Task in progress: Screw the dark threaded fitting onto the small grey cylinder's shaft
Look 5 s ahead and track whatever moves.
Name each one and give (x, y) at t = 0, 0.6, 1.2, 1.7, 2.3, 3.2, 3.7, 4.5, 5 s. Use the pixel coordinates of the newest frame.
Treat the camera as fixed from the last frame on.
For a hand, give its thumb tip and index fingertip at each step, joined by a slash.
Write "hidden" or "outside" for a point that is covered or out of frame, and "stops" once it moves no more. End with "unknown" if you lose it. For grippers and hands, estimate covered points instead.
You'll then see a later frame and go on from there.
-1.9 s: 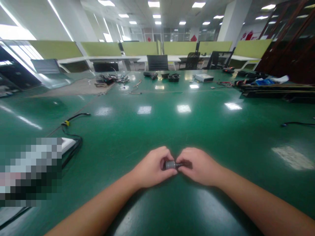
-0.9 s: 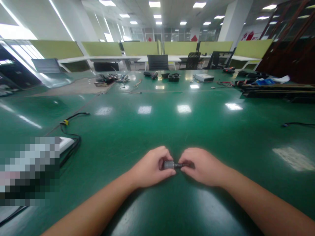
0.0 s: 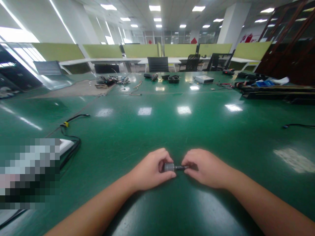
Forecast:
dark threaded fitting: (185, 167) (189, 167) (194, 165) (191, 165) (178, 167) (178, 169) (179, 168) (181, 169) (183, 168)
right hand: (187, 171)/(186, 171) (191, 170)/(188, 170) (198, 168)/(195, 168) (194, 169)/(190, 168) (178, 170)/(176, 169) (179, 173)/(178, 171) (181, 172)/(179, 172) (183, 172)/(181, 172) (185, 173)/(184, 172)

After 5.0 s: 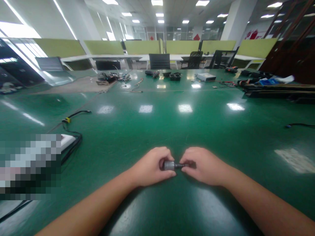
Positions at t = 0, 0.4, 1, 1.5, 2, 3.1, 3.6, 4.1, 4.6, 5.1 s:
dark threaded fitting: (183, 165) (185, 166) (187, 165) (193, 164) (193, 164) (179, 165) (180, 164) (182, 165) (184, 165) (187, 164)
right hand: (184, 169)/(184, 169) (187, 169)/(186, 169) (190, 168)/(188, 168) (195, 167)/(193, 167) (196, 167)/(193, 167) (181, 169)/(179, 167) (182, 169)/(180, 167) (183, 169)/(182, 167) (186, 168)/(185, 167) (190, 168)/(188, 167)

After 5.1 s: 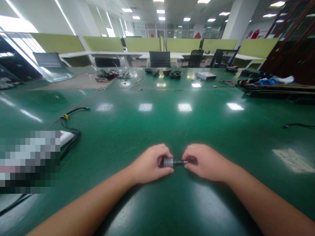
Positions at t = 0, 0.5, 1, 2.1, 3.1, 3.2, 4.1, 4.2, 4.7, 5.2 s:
dark threaded fitting: (185, 162) (189, 161) (193, 160) (176, 162) (178, 163) (179, 163) (184, 162) (185, 162) (189, 161) (194, 161)
right hand: (188, 165)/(186, 165) (192, 164)/(189, 164) (197, 163)/(194, 162) (177, 165)/(177, 165) (180, 166)/(180, 165) (181, 166)/(180, 165) (186, 166)/(186, 165) (187, 166)/(186, 165) (191, 165)/(188, 164) (197, 165)/(194, 164)

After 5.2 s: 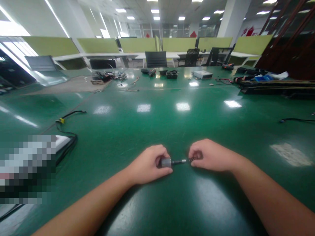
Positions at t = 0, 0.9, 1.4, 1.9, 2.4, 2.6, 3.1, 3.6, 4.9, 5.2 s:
dark threaded fitting: (191, 160) (174, 162) (174, 162) (176, 162) (178, 162) (179, 162) (182, 162) (186, 161) (174, 162) (174, 162)
right hand: (194, 164)/(192, 162) (177, 166)/(174, 163) (177, 166)/(175, 165) (178, 166)/(177, 165) (180, 166)/(179, 164) (181, 166)/(181, 165) (185, 165)/(184, 164) (188, 165)/(187, 163) (176, 166)/(175, 165) (176, 166)/(175, 165)

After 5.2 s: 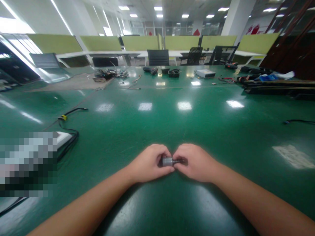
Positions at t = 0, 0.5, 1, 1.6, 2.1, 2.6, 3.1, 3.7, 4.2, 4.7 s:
dark threaded fitting: (175, 161) (176, 162) (178, 162) (182, 161) (186, 161) (191, 160) (175, 161) (175, 161) (176, 161) (178, 160)
right hand: (177, 165)/(175, 164) (178, 166)/(177, 165) (180, 165)/(178, 165) (184, 165)/(183, 164) (189, 165)/(187, 163) (195, 163)/(192, 162) (177, 167)/(174, 162) (177, 165)/(175, 163) (178, 164)/(176, 163) (180, 165)/(178, 163)

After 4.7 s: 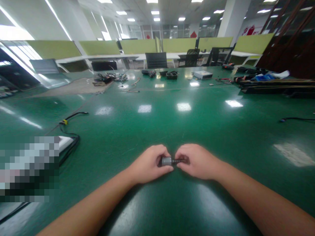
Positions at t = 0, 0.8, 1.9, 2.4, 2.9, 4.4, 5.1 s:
dark threaded fitting: (177, 161) (181, 161) (192, 156) (188, 159) (176, 161) (181, 161) (185, 160)
right hand: (180, 165)/(178, 163) (184, 164)/(182, 162) (195, 160)/(193, 159) (189, 162)/(187, 162) (178, 165)/(175, 162) (183, 164)/(181, 164) (188, 163)/(185, 162)

